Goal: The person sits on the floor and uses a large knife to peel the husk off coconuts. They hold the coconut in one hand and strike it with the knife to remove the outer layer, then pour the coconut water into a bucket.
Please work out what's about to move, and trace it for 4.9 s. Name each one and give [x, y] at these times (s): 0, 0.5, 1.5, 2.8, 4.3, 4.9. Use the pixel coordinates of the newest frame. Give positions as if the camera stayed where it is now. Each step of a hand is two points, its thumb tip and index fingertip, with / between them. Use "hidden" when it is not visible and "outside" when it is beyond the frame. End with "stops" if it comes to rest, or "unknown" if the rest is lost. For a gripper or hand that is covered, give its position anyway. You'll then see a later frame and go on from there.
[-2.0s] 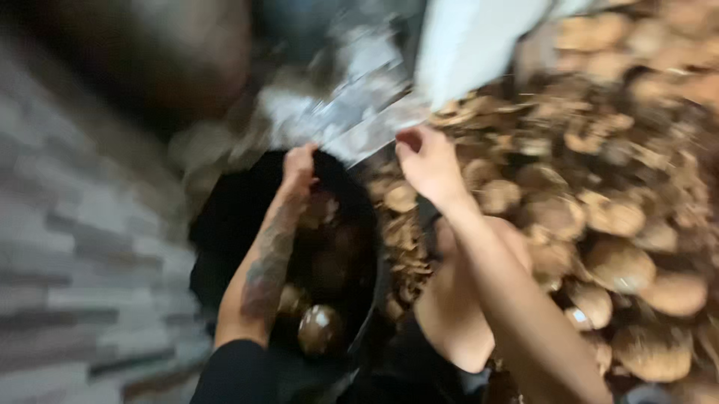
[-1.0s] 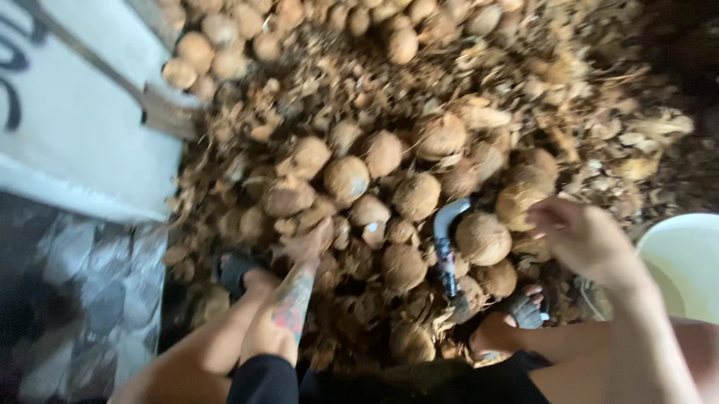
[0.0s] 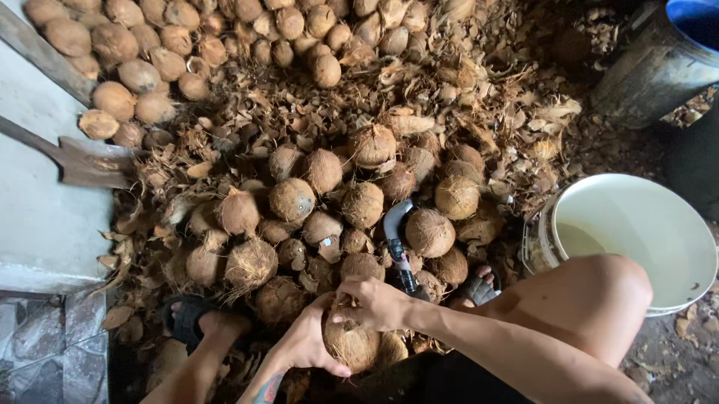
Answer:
brown coconut: [351, 340] [361, 311] [333, 315] [304, 303] [311, 310] [306, 305]
large curved knife: [395, 239] [395, 239] [395, 239] [400, 242] [375, 329] [362, 333]
left hand: [351, 376]/[346, 304] [371, 354]/[347, 289] [302, 293]/[333, 293] [270, 295]/[296, 286] [278, 304]/[307, 294] [266, 304]/[299, 291]
right hand: [337, 324]/[344, 312] [354, 260]/[353, 270] [349, 283]/[330, 275] [398, 277]/[407, 277] [381, 366]/[395, 383] [383, 377]/[386, 378]

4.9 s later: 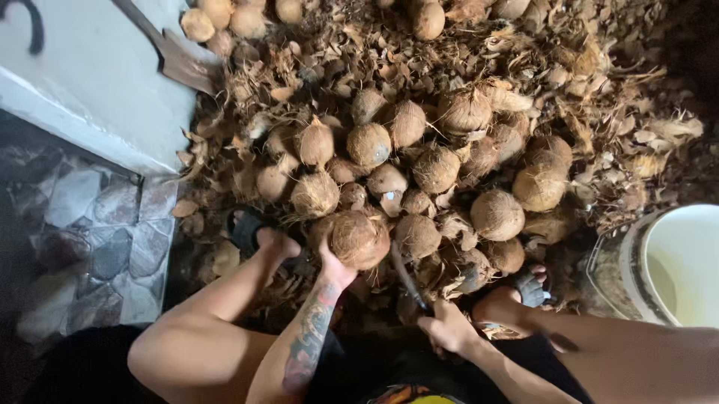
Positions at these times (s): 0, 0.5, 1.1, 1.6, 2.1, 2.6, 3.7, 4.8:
brown coconut: [359, 239] [354, 238] [356, 242] [358, 247] [358, 248] [358, 252] [349, 235] [347, 248]
large curved knife: [409, 281] [400, 270] [423, 286] [507, 329] [480, 265] [418, 259] [415, 256] [418, 278]
left hand: [327, 226]/[357, 224] [333, 221]/[357, 229] [332, 225]/[353, 223] [334, 233]/[356, 233] [334, 233]/[361, 233] [327, 259]/[364, 238] [317, 228]/[350, 221] [316, 236]/[339, 230]
right hand: [419, 324]/[421, 326] [416, 322]/[426, 330] [419, 315]/[421, 320] [419, 320]/[422, 320] [428, 320]/[443, 267] [413, 298]/[422, 321] [418, 321]/[435, 349] [430, 333]/[437, 342]

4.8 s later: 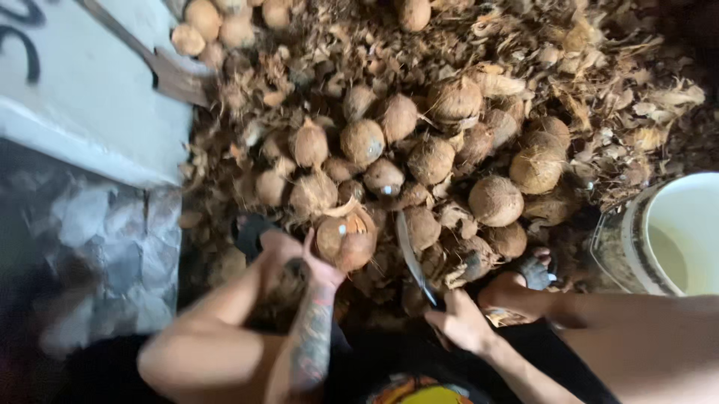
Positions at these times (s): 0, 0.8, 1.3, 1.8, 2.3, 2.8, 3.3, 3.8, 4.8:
large curved knife: [412, 264] [594, 377] [539, 280] [449, 260] [412, 270] [401, 264] [388, 263] [420, 276] [564, 376]
left hand: [314, 228]/[336, 221] [342, 236]/[342, 224] [333, 229]/[348, 227] [324, 231]/[351, 227] [315, 231]/[337, 221] [323, 225]/[335, 225] [328, 230]/[350, 227] [322, 232]/[345, 228] [332, 231]/[354, 232]
right hand: [428, 317]/[435, 326] [435, 318]/[435, 319] [428, 306]/[428, 317] [417, 316]/[426, 330] [413, 315]/[414, 310] [405, 313]/[417, 335] [412, 313]/[416, 308] [423, 333]/[417, 302] [426, 318]/[428, 321]

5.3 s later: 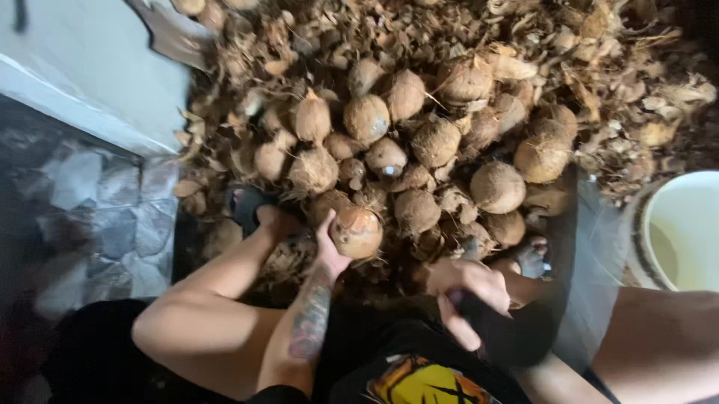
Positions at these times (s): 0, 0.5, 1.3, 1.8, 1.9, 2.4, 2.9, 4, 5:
brown coconut: [356, 232] [344, 217] [348, 218] [358, 224] [358, 224] [362, 221] [360, 209] [354, 212] [364, 229]
large curved knife: [573, 303] [464, 253] [425, 256] [467, 246] [490, 297] [476, 216] [409, 232] [404, 232] [405, 256]
left hand: [331, 213]/[357, 213] [315, 203]/[342, 196] [320, 210]/[335, 204] [336, 212]/[352, 211] [334, 211]/[351, 210] [337, 210]/[361, 206] [340, 213]/[347, 203] [331, 205]/[342, 206] [344, 210]/[356, 211]
right hand: [439, 308]/[433, 301] [423, 296]/[426, 302] [413, 303]/[420, 306] [423, 300]/[430, 308] [415, 304]/[422, 301] [434, 286]/[438, 292] [425, 292]/[426, 289] [415, 289]/[422, 290] [416, 308]/[418, 303]

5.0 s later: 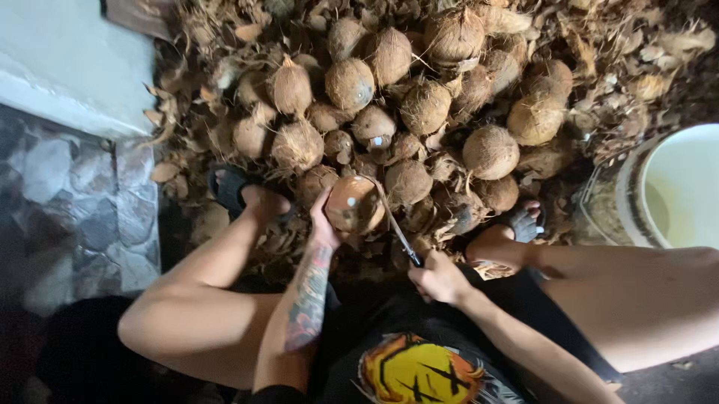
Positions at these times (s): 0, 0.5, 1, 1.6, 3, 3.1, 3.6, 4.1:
large curved knife: [398, 230] [402, 214] [402, 229] [386, 230] [418, 234] [424, 225] [393, 232] [392, 221]
right hand: [411, 282]/[412, 277] [392, 283]/[397, 286] [406, 275]/[419, 297] [402, 278]/[416, 296] [416, 271]/[415, 258] [423, 264]/[433, 289] [401, 280]/[417, 302] [411, 276]/[420, 280]

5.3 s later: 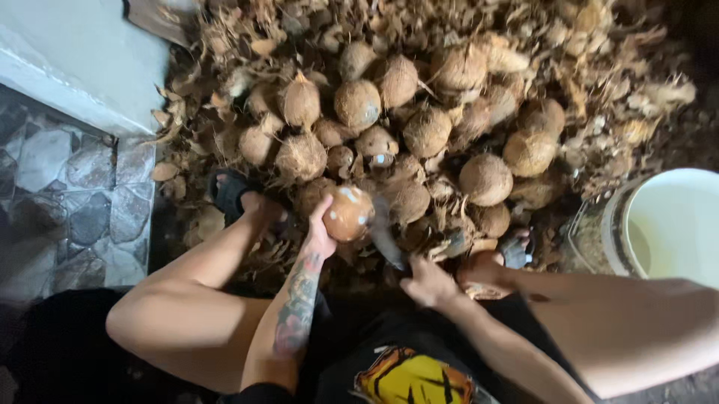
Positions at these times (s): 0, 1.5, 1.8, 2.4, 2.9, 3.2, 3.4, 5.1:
large curved knife: [385, 239] [464, 217] [404, 252] [406, 250] [394, 248] [436, 229] [545, 360] [529, 343]
left hand: [333, 197]/[348, 199] [317, 197]/[348, 196] [317, 196]/[338, 192] [315, 194]/[333, 192] [320, 198]/[336, 196] [308, 196]/[333, 193] [329, 200]/[349, 204] [317, 202]/[341, 197]
right hand: [401, 287]/[411, 294] [427, 271]/[439, 287] [401, 284]/[405, 297] [401, 294]/[410, 279] [403, 297]/[410, 299] [426, 265]/[431, 284] [422, 295]/[425, 281] [412, 294]/[419, 296]

